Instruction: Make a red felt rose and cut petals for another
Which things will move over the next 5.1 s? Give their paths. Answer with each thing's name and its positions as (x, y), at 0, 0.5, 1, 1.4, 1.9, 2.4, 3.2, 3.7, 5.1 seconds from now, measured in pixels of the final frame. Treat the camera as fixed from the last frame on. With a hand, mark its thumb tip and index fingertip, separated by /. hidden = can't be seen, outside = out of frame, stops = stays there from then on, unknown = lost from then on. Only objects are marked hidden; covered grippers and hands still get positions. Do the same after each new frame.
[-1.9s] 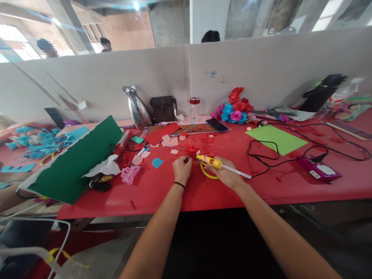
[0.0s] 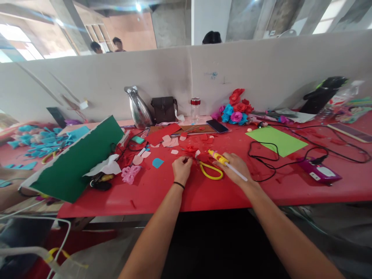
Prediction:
red felt rose: (190, 151) (190, 149) (192, 152) (192, 152) (192, 152) (191, 152) (189, 150) (197, 153) (208, 162)
yellow hot glue gun: (220, 158) (222, 160) (212, 167) (212, 165) (212, 165) (211, 164) (230, 158) (235, 157) (235, 157)
left hand: (190, 159)/(192, 162) (190, 159)/(193, 161) (191, 160)/(193, 163) (191, 160)/(193, 164) (190, 160)/(193, 163) (191, 159)/(192, 163) (191, 157)/(191, 161) (199, 163)/(199, 167) (205, 171)/(202, 183)
right hand: (215, 160)/(221, 163) (216, 163)/(221, 167) (207, 169)/(213, 170) (207, 168)/(214, 168) (207, 167)/(214, 168) (207, 167)/(214, 168) (229, 160)/(226, 154) (203, 161)/(202, 162) (221, 171)/(226, 170)

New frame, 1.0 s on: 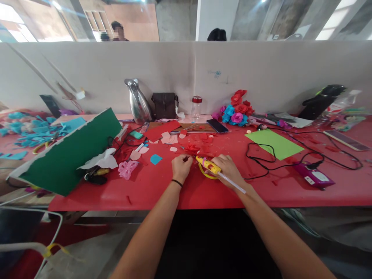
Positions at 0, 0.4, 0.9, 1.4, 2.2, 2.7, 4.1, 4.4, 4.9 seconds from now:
red felt rose: (191, 150) (192, 150) (191, 150) (190, 150) (189, 148) (197, 151) (209, 160) (203, 153) (200, 126)
yellow hot glue gun: (210, 166) (211, 164) (211, 164) (210, 163) (228, 158) (234, 157) stops
left hand: (190, 158)/(192, 161) (190, 158)/(191, 162) (189, 158)/(191, 161) (190, 158)/(191, 161) (191, 155)/(190, 159) (200, 161)/(199, 166) (206, 170)/(202, 182) (200, 160)/(201, 162) (201, 133)/(200, 131)
right hand: (206, 168)/(211, 169) (206, 167)/(213, 168) (206, 166)/(213, 167) (206, 166)/(213, 167) (227, 160)/(225, 154) (203, 159)/(202, 160) (222, 170)/(227, 169) (209, 162)/(212, 151) (202, 136)/(208, 116)

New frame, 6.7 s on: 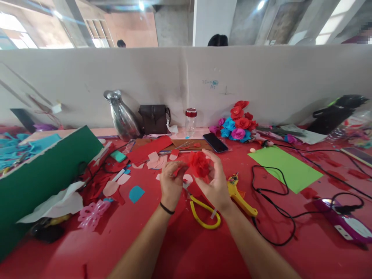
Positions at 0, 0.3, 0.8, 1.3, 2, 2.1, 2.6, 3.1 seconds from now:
left hand: (183, 167)/(187, 167) (182, 169)/(184, 165) (184, 170)/(187, 167) (186, 172)/(190, 167) (191, 170)/(190, 165) (192, 170)/(192, 168) (185, 169)/(188, 170) (181, 158)/(182, 165)
right hand: (195, 174)/(203, 153) (208, 165)/(203, 156) (200, 166)/(199, 162) (200, 166)/(200, 164) (191, 175)/(194, 165) (191, 175)/(194, 167) (199, 169)/(198, 167) (194, 172)/(195, 171)

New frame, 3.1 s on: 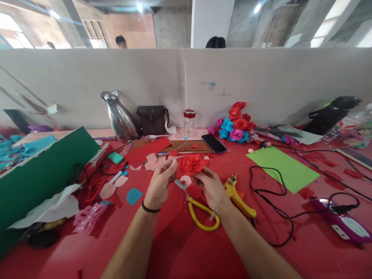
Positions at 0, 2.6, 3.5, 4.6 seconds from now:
red felt rose: (191, 164) hidden (245, 119) (245, 119)
thin wooden toothpick: (177, 157) hidden (168, 160) (181, 159)
left hand: (179, 160)/(180, 167) (174, 165)/(174, 164) (172, 161)/(173, 159) (175, 166)/(181, 162)

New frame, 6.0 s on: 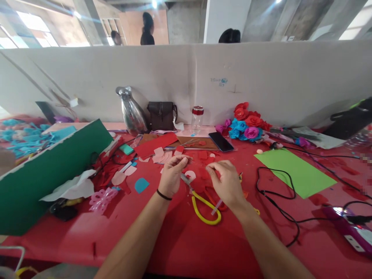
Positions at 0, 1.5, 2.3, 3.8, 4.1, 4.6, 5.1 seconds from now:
yellow hot glue gun: (244, 194) (247, 172) stops
thin wooden toothpick: (186, 157) (187, 156) (202, 169) (206, 172) stops
left hand: (189, 160)/(187, 160) (191, 161)/(188, 160) (202, 172)/(201, 175) (208, 176)/(205, 175) (208, 176)/(205, 175) (205, 171)/(203, 177) (202, 174)/(205, 176)
right hand: (208, 166)/(206, 171) (255, 178)/(250, 175) (206, 163)/(206, 168) (208, 163)/(209, 168) (208, 163)/(208, 168) (204, 166)/(207, 168) (207, 165)/(209, 168)

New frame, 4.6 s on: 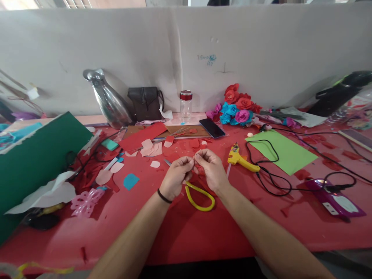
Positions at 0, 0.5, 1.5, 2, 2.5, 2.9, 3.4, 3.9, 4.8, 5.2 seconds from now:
thin wooden toothpick: (194, 159) (197, 159) (201, 157) (205, 152) (158, 143) (161, 147) (174, 154) (176, 154) (179, 153) hidden
red felt petal: hidden hidden hidden hidden (201, 171) (195, 171) (194, 164) (192, 178) (196, 145) (185, 154)
left hand: (196, 161)/(195, 167) (194, 164)/(198, 165) (195, 163)/(201, 162) (194, 161)/(196, 153) (159, 145)/(165, 147) (164, 148)/(167, 150) (179, 156)/(180, 157) unknown
right hand: (195, 155)/(198, 157) (198, 154)/(201, 157) (204, 151)/(209, 153) (210, 147)/(214, 150) (195, 164)/(199, 166) (195, 169)/(196, 171) (192, 169)/(193, 169) (193, 187)/(192, 181) (198, 143)/(195, 144) (188, 158)/(189, 153)

